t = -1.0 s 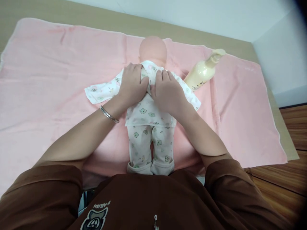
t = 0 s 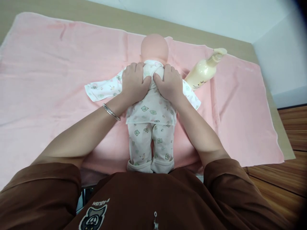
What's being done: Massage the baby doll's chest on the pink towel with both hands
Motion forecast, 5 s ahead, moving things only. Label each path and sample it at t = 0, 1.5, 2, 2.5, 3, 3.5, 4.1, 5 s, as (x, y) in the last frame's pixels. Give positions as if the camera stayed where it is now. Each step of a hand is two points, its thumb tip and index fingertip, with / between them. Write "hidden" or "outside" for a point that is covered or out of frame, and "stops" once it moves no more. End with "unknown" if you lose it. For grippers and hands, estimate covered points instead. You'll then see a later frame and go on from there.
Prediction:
left hand: (154, 74)/(149, 66) (152, 68)/(152, 71) (157, 79)/(155, 80) (154, 79)/(150, 69) (154, 73)/(149, 70) (149, 76)/(145, 68) (155, 74)/(149, 66) (145, 69)/(147, 70)
right hand: (155, 72)/(161, 73) (153, 84)/(152, 74) (157, 73)/(163, 71) (161, 70)/(160, 76) (153, 79)/(155, 74) (152, 72)/(161, 74) (157, 67)/(162, 73) (154, 77)/(155, 60)

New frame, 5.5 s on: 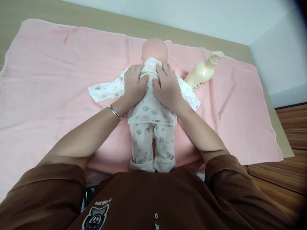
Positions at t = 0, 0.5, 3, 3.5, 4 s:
left hand: (150, 74)/(149, 73) (148, 71)/(149, 72) (156, 39)/(192, 52) (213, 109)/(238, 74) (143, 37)/(152, 51)
right hand: (157, 80)/(156, 65) (159, 77)/(156, 58) unknown

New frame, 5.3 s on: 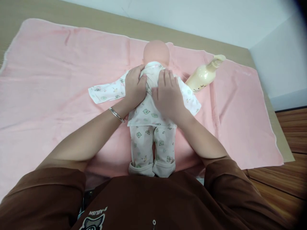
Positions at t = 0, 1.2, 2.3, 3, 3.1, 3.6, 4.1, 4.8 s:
left hand: (148, 72)/(148, 69) (156, 81)/(154, 71) unknown
right hand: (155, 89)/(161, 72) (160, 74)/(164, 74) (156, 82)/(162, 79) (157, 73)/(163, 76) (157, 73)/(163, 76) (160, 73)/(163, 76) unknown

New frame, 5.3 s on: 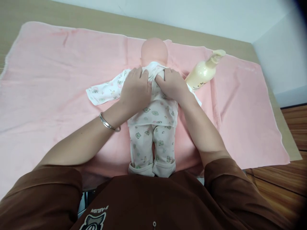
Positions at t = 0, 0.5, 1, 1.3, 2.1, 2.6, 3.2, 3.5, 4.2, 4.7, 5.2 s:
right hand: (157, 75)/(161, 76) (153, 77)/(160, 76) (153, 72)/(161, 74) (154, 71)/(162, 73) (152, 84)/(154, 72) (154, 83)/(159, 68) (155, 78)/(158, 71) (155, 81)/(155, 75) (157, 75)/(161, 76) (158, 71)/(161, 74) (163, 77)/(161, 75)

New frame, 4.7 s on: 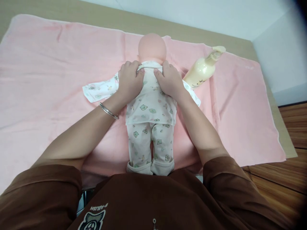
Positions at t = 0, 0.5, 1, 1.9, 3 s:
baby doll in white patterned pajamas: (151, 105) (151, 107) (150, 106) (151, 105) (162, 108)
left hand: (146, 68)/(143, 71) (144, 66)/(143, 68) (141, 63)/(144, 70) (145, 64)/(144, 69) (150, 44)/(159, 32)
right hand: (156, 69)/(160, 71) (161, 74)/(160, 73) (152, 79)/(152, 62) (152, 80)/(149, 63) (214, 57)/(193, 21)

